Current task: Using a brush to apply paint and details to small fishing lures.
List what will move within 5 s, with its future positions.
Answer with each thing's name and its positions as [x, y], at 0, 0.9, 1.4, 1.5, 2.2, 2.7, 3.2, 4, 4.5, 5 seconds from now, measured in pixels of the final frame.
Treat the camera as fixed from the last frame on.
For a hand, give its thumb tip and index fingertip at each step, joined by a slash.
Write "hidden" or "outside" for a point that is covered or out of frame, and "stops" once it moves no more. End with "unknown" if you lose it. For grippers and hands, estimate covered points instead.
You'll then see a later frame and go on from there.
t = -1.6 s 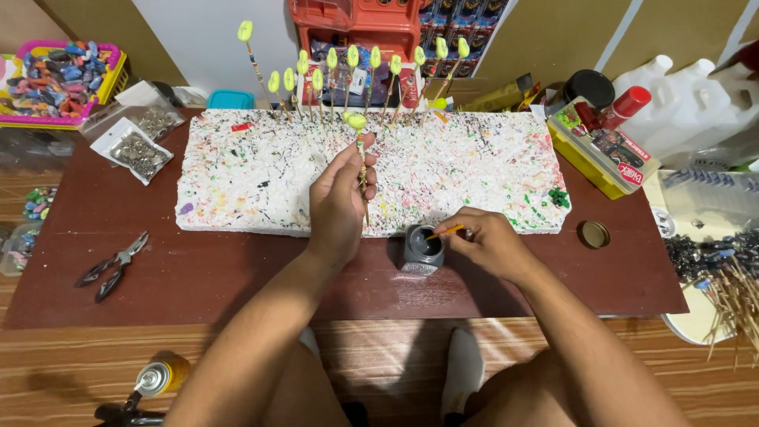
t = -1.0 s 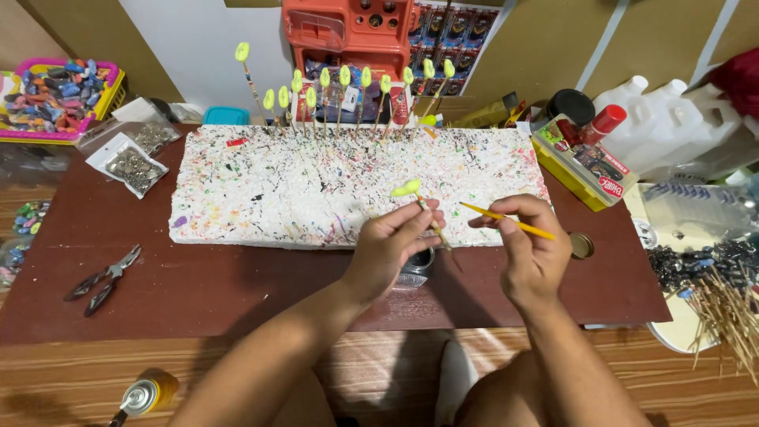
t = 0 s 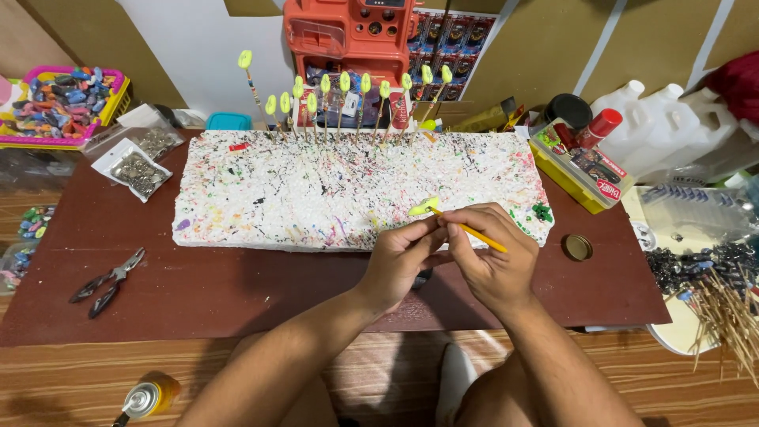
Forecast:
thin yellow paintbrush: [473, 232] [485, 220] [471, 236] [475, 235] [496, 232] [459, 213] [475, 173] [444, 144] [441, 146] [434, 148]
neon yellow lure on a stick: [425, 206] [428, 209] [425, 209] [426, 209] [414, 194] [438, 153] [486, 129] [460, 104] [454, 105] [443, 109]
left hand: [443, 232]/[450, 217] [443, 238]/[446, 218] [444, 235]/[447, 216] [446, 235]/[451, 218] [430, 222]/[432, 206] [430, 199]/[420, 183] [405, 178]/[395, 160] [402, 181]/[392, 164] stops
right hand: [450, 219]/[447, 216] [469, 212]/[465, 209] [447, 223]/[443, 221] [452, 222]/[449, 220] [477, 221]/[461, 217] [438, 207]/[439, 200] [464, 163]/[464, 158] [435, 135]/[435, 133] [432, 137]/[431, 134] [423, 142]/[423, 142]

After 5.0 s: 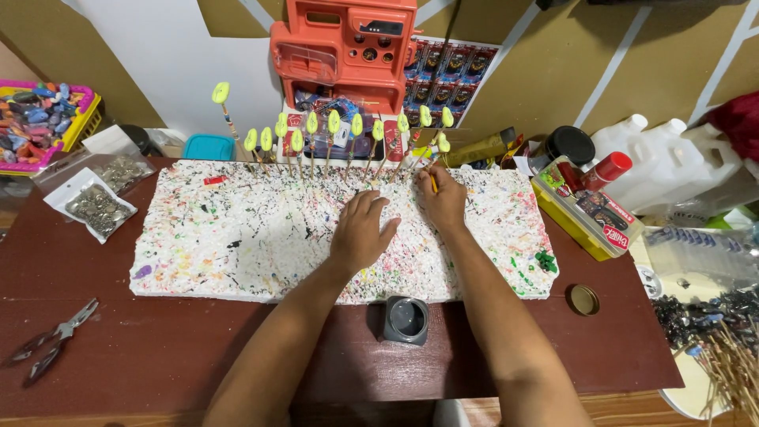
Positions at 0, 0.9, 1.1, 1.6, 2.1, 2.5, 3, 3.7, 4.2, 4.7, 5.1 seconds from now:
thin yellow paintbrush: [433, 181] [431, 181] [434, 189] [440, 209] [487, 254] [541, 304] outside outside outside outside [464, 289]
left hand: [396, 221]/[386, 202] [395, 218]/[386, 201] [395, 218]/[386, 201] [397, 222]/[387, 202] [395, 221]/[387, 202] [430, 229]/[429, 212] outside outside outside [596, 373]/[601, 339] [430, 292]/[428, 246]
right hand: [420, 175]/[421, 175] [418, 179]/[420, 173] [431, 186]/[425, 181] [447, 214]/[440, 212] [459, 229]/[448, 226] [522, 305]/[517, 293] outside outside outside [668, 421]/[678, 420] [437, 294]/[440, 290]

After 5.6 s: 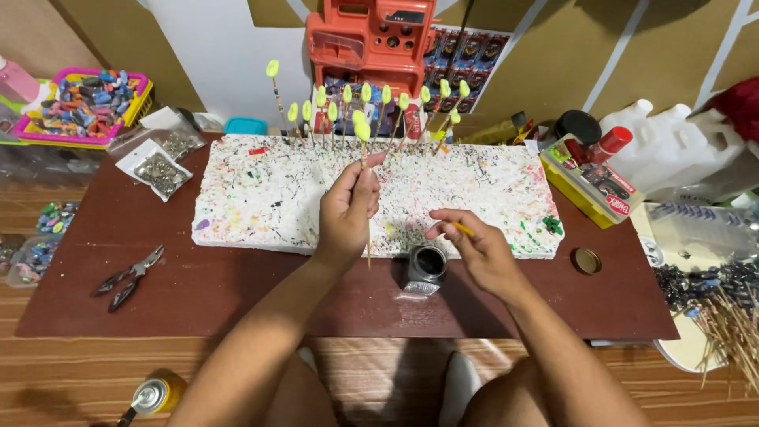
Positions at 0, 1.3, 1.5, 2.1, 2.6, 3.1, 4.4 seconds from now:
thin yellow paintbrush: [460, 228] [444, 245] [445, 244] [501, 210] [486, 229] [485, 233] [490, 235]
neon yellow lure on a stick: [361, 126] [428, 126] [426, 131] [451, 189] [448, 200] [449, 203] [453, 208]
left hand: [366, 173]/[382, 156] [391, 172]/[407, 164] [391, 175]/[408, 167] [413, 207]/[433, 213] [417, 222]/[427, 234] [424, 226]/[426, 240] [427, 227]/[429, 243]
right hand: [444, 229]/[429, 215] [444, 253]/[440, 247] [448, 250]/[443, 244] [515, 210]/[482, 196] [463, 226]/[460, 221] [459, 225]/[458, 225] [468, 228]/[465, 229]

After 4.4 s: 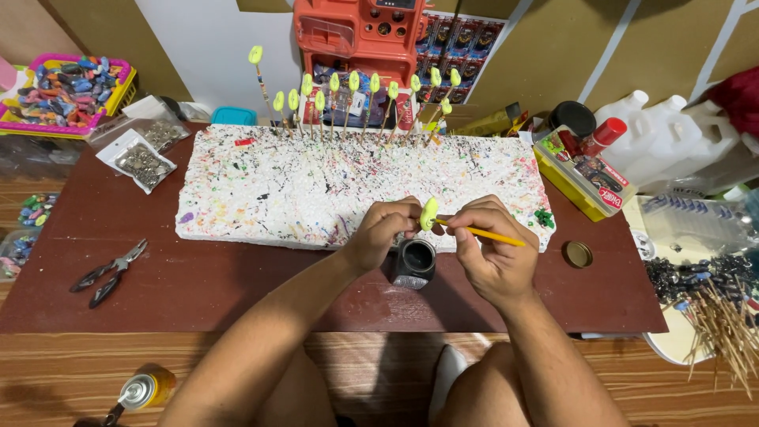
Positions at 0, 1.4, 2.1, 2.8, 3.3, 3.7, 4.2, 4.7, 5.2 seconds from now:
thin yellow paintbrush: [480, 232] [485, 229] [474, 244] [476, 242] [468, 252] [461, 227] [440, 243] [448, 227] [485, 214]
neon yellow lure on a stick: [428, 215] [431, 218] [428, 216] [428, 215] [424, 212] [394, 157] [373, 132] [376, 136] [439, 193]
left hand: [416, 224]/[418, 240] [419, 229]/[428, 244] [415, 226]/[416, 241] [414, 225]/[415, 239] [413, 222]/[418, 237] [383, 182]/[409, 174] [370, 165]/[386, 150] [375, 169]/[389, 154] [451, 229]/[459, 211]
right hand: [457, 225]/[455, 226] [460, 220]/[457, 219] [448, 236]/[445, 235] [451, 232]/[446, 232] [436, 244]/[433, 246] [459, 228]/[448, 227] [443, 252]/[438, 247] [449, 233]/[444, 225] [470, 211]/[469, 201]

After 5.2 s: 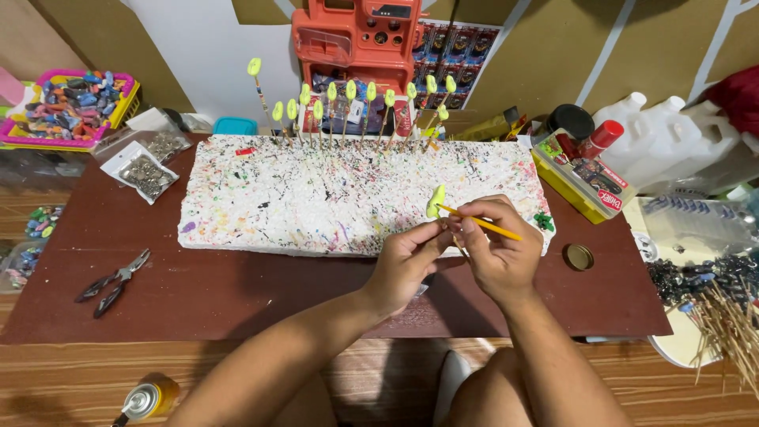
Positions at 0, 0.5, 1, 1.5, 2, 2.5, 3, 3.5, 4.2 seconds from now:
thin yellow paintbrush: [480, 222] [482, 225] [483, 224] [495, 213] [486, 231] [473, 239] [441, 239] [433, 245] [465, 218]
neon yellow lure on a stick: [435, 202] [437, 202] [438, 203] [440, 206] [437, 203] [435, 204] [337, 136] [347, 131] [396, 188]
left hand: [448, 237]/[456, 219] [450, 236]/[459, 219] [444, 242]/[452, 223] [450, 242]/[457, 222] [445, 244]/[451, 228] [447, 242]/[455, 227] [345, 170]/[356, 156] [351, 168]/[367, 148] [423, 209]/[434, 193]
right hand: [465, 219]/[464, 209] [467, 215]/[465, 216] [468, 214]/[466, 210] [480, 204]/[478, 199] [466, 223]/[464, 223] [455, 230]/[454, 230] [441, 246]/[438, 243] [436, 254]/[427, 250] [458, 216]/[443, 204]

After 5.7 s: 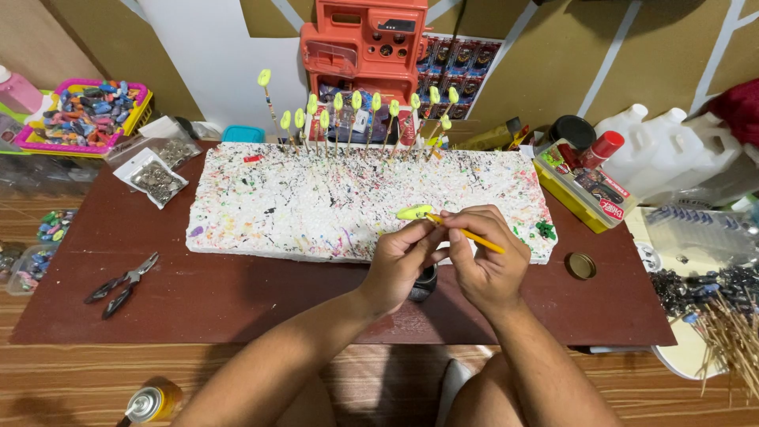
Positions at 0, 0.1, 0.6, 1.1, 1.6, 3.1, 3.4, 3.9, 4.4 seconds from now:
thin yellow paintbrush: [467, 234] [474, 231] [464, 237] [458, 239] [448, 243] [495, 160] [486, 153] [479, 149] [473, 149]
neon yellow lure on a stick: [415, 212] [415, 212] [417, 215] [416, 213] [418, 213] [519, 94] [513, 96] [503, 93] [494, 92]
left hand: [437, 235]/[448, 227] [438, 234]/[450, 222] [437, 237]/[446, 226] [438, 238]/[450, 236] [437, 239]/[446, 240] [389, 211]/[385, 197] stops
right hand: [450, 223]/[446, 222] [458, 221]/[454, 220] [448, 226]/[445, 226] [441, 230]/[438, 227] [430, 235]/[427, 231] [485, 148]/[488, 146] [474, 141]/[475, 138] [466, 135]/[469, 133] [463, 137]/[464, 135]

